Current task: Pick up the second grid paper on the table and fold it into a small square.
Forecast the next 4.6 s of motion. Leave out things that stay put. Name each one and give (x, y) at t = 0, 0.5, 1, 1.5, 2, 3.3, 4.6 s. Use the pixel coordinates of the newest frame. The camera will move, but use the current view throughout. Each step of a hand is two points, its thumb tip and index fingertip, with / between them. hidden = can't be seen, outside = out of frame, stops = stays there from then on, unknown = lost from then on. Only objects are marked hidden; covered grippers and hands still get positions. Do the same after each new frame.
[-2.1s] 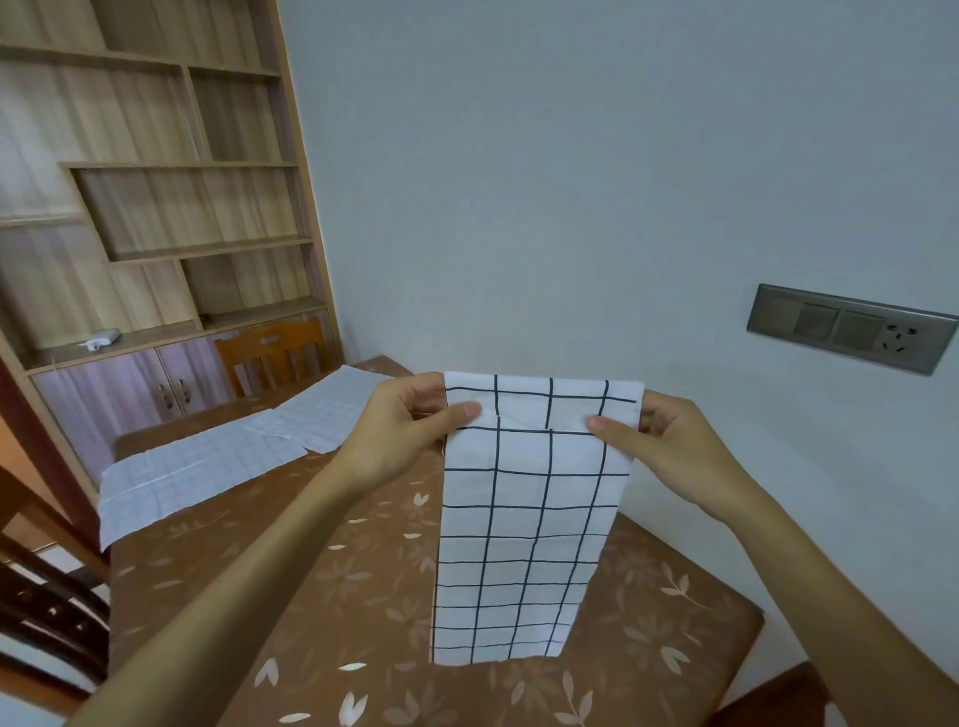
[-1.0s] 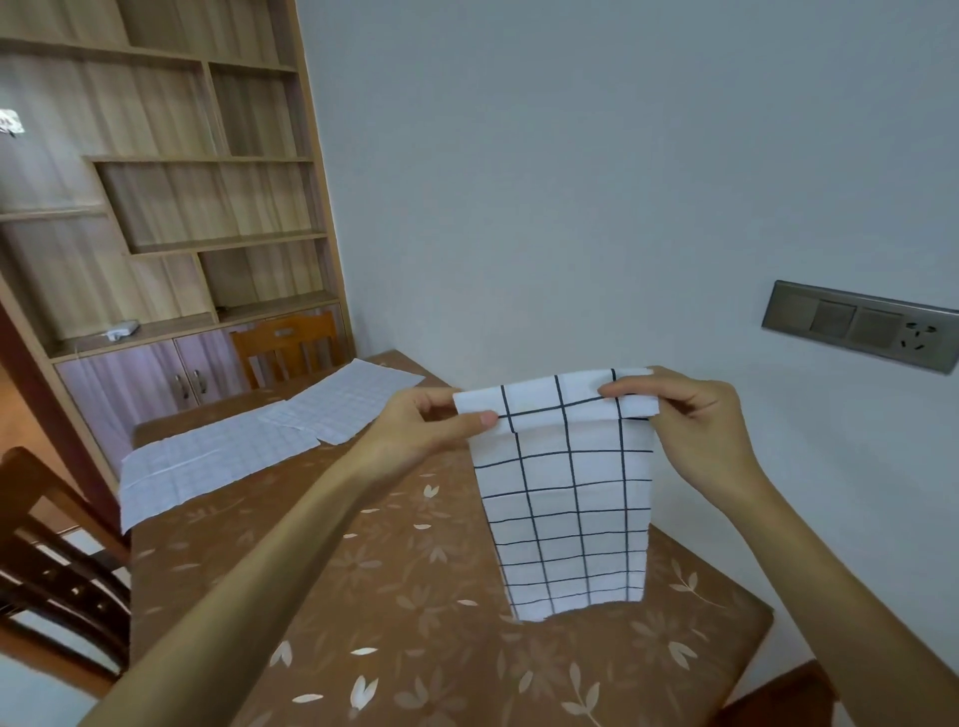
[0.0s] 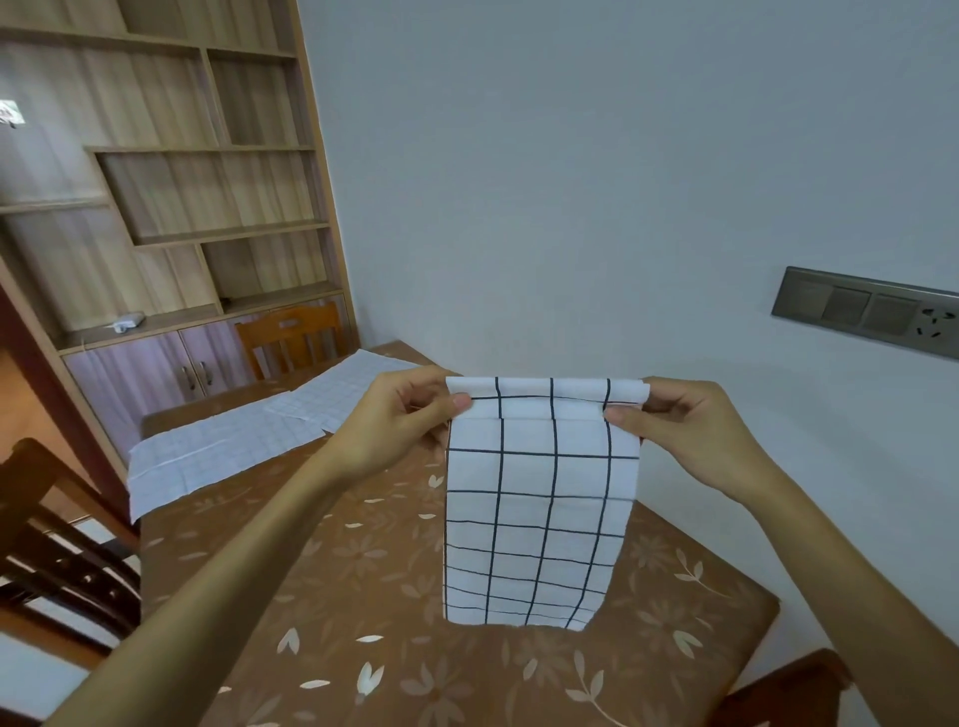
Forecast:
white grid paper: (536, 495) (533, 504) (528, 487) (540, 507) (522, 498) (554, 490) (562, 477)
left hand: (463, 394)/(469, 396) (477, 392)/(493, 398) (478, 403)/(480, 394) (474, 429)/(475, 411) (463, 404)/(477, 394) (438, 379)/(477, 394) (453, 378)/(495, 415)
right hand: (614, 413)/(602, 394) (628, 409)/(599, 408) (582, 430)/(569, 421) (595, 420)/(581, 407) (616, 425)/(579, 410) (611, 415)/(585, 402) (623, 412)/(611, 395)

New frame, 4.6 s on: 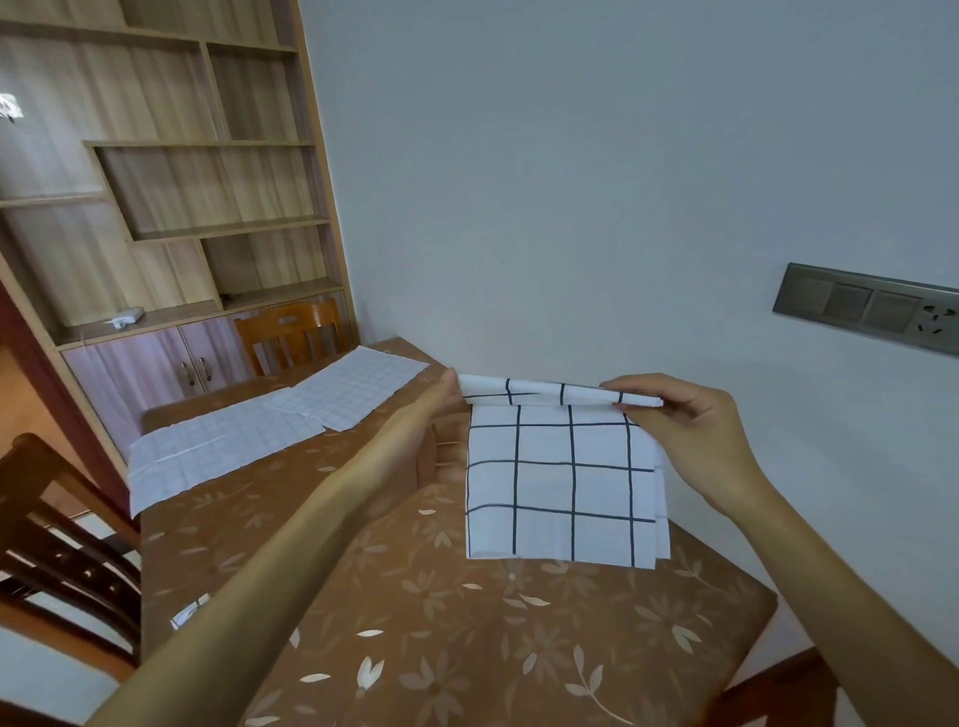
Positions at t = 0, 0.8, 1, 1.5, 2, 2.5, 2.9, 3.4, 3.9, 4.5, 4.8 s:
white grid paper: (563, 471) (545, 461) (544, 467) (538, 449) (531, 445) (530, 440) (519, 432) (544, 474) (574, 509) (604, 549) (610, 559)
left hand: (454, 372)/(496, 409) (466, 400)/(470, 397) (446, 383)/(483, 412) (459, 434)/(465, 398) (464, 415)/(484, 416) (459, 393)/(473, 393) (461, 400)/(466, 394) (486, 457)/(500, 465) (520, 538)/(522, 551) (540, 592)/(548, 590) (561, 569)/(586, 578)
right hand: (625, 407)/(612, 390) (592, 410)/(577, 408) (594, 410)/(575, 411) (619, 390)/(584, 392) (589, 410)/(570, 405) (570, 421)/(549, 414) (581, 414)/(561, 407) (618, 455)/(596, 451) (565, 518)/(551, 511) (601, 564)/(597, 551) (613, 571)/(605, 549)

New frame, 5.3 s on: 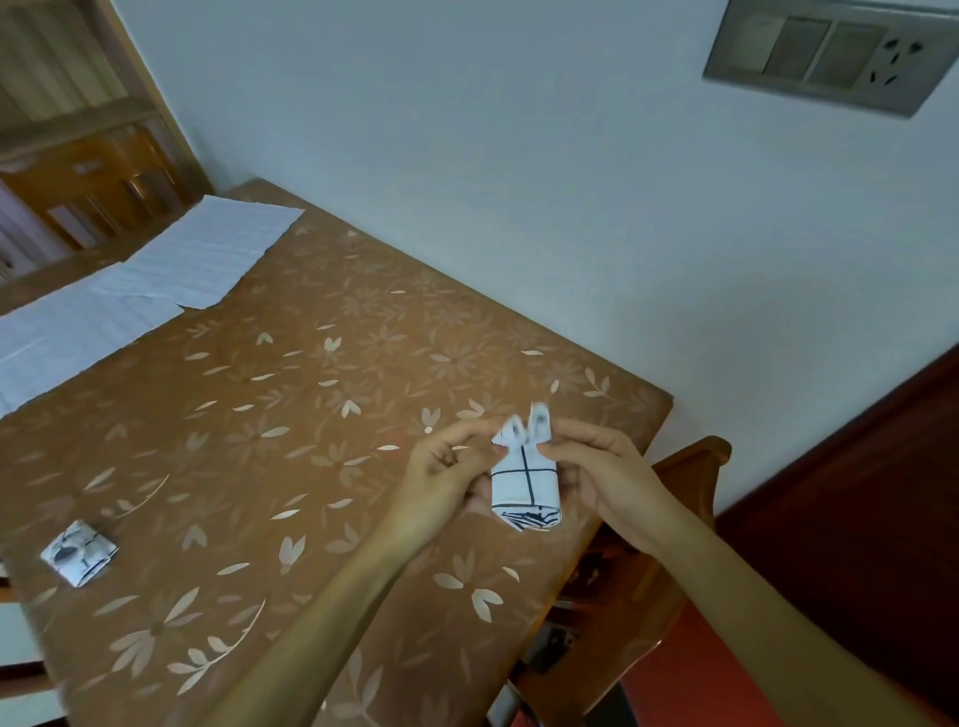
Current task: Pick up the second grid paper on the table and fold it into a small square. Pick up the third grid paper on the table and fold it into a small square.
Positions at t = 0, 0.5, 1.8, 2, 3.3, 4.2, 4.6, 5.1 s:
white grid paper: (526, 472) (535, 467) (541, 530) (542, 531) (544, 544) (548, 514) stops
left hand: (500, 449)/(516, 439) (531, 482)/(526, 449) (529, 509)/(519, 533) (523, 515)/(516, 546) (558, 606)/(547, 557) (454, 611)/(442, 590) outside outside
right hand: (543, 445)/(516, 428) (546, 458)/(540, 419) (548, 504)/(537, 492) (545, 505)/(549, 495) (521, 496)/(540, 498) (470, 551)/(488, 563) outside outside

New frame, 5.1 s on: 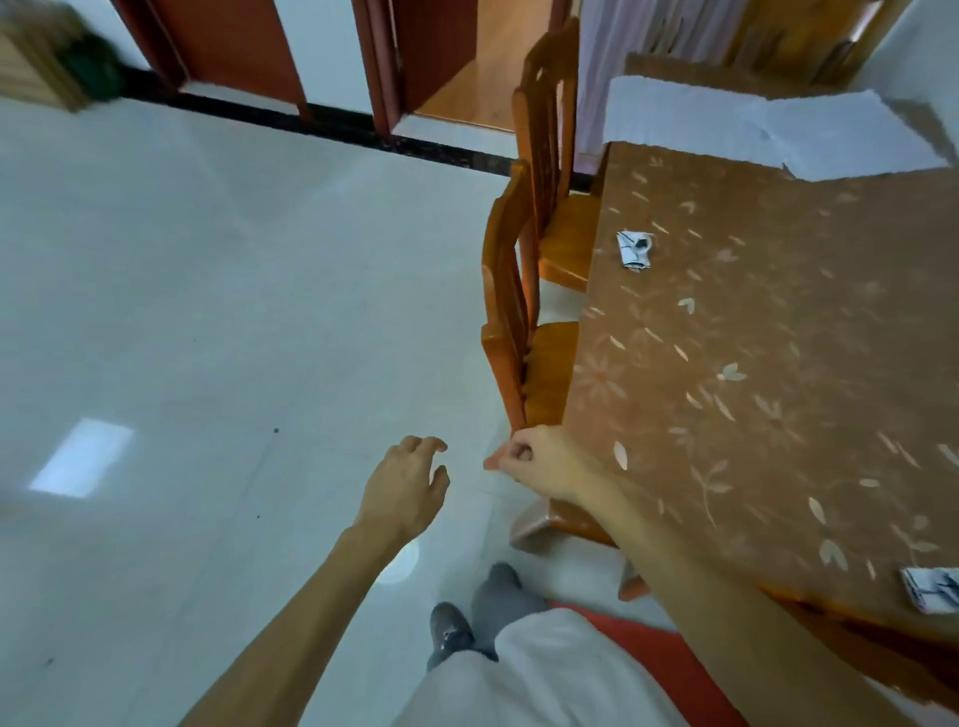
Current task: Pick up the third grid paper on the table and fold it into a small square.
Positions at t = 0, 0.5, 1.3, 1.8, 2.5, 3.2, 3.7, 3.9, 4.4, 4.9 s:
white grid paper: (692, 120) (692, 120) (692, 120) (692, 120) (692, 120) (692, 120) (680, 123) (661, 115) (667, 137) (685, 106)
left hand: (443, 461)/(443, 441) (369, 298)/(373, 287) (407, 87)/(415, 87) (469, 36)/(479, 37) (614, 11)/(624, 17) (654, 74)/(671, 82) (652, 83)/(656, 98) (665, 77)/(653, 75) (710, 93)/(709, 83) (744, 47)/(734, 53)
right hand: (502, 460)/(509, 470) (390, 271)/(385, 267) (445, 98)/(450, 98) (509, 49)/(510, 45) (620, 45)/(625, 51) (646, 103)/(657, 122) (654, 126)/(648, 144) (633, 128)/(632, 145) (718, 125)/(720, 144) (728, 96)/(717, 104)

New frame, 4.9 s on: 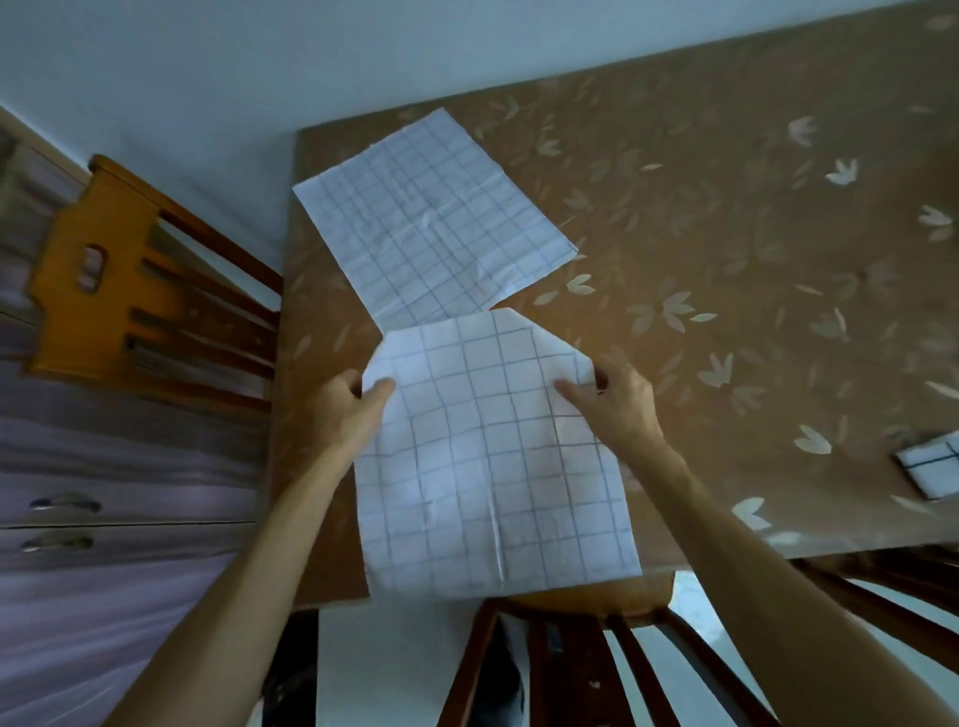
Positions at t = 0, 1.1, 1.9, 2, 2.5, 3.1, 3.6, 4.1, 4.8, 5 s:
white grid paper: (490, 457) (439, 440) (561, 627) (542, 582) (612, 657) (602, 651) (425, 576) (636, 697) (653, 726) (572, 675)
left hand: (390, 378)/(385, 393) outside unknown

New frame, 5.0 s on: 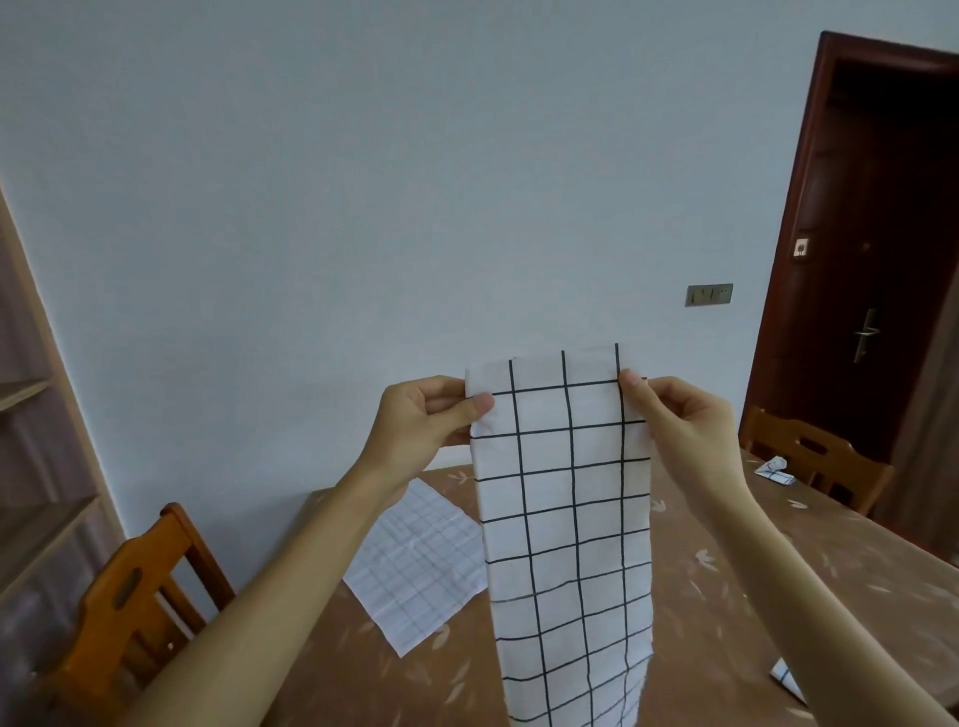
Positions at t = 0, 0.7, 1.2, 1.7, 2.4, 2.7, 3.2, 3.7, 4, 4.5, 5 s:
white grid paper: (566, 540) (550, 521) (558, 563) (544, 592) (513, 561) (520, 568) (486, 610) (495, 576) (498, 562) (535, 578) (524, 548)
left hand: (487, 400)/(490, 392) (493, 410)/(486, 388) (459, 406)/(482, 400) (468, 431)/(469, 414) (460, 451)/(465, 457) (460, 456)/(471, 444) (442, 451)/(447, 445) (489, 463)/(481, 434) (480, 458)/(457, 443) (497, 486)/(494, 473) (466, 457)/(466, 441)
right hand: (627, 369)/(627, 409) (598, 427)/(592, 432) (628, 425)/(599, 402) (651, 398)/(593, 405) (578, 462)/(579, 452) (581, 447)/(574, 433) (599, 473)/(557, 482) (523, 438)/(524, 437) (511, 427)/(550, 454) (530, 434)/(573, 451) (569, 476)/(560, 465)

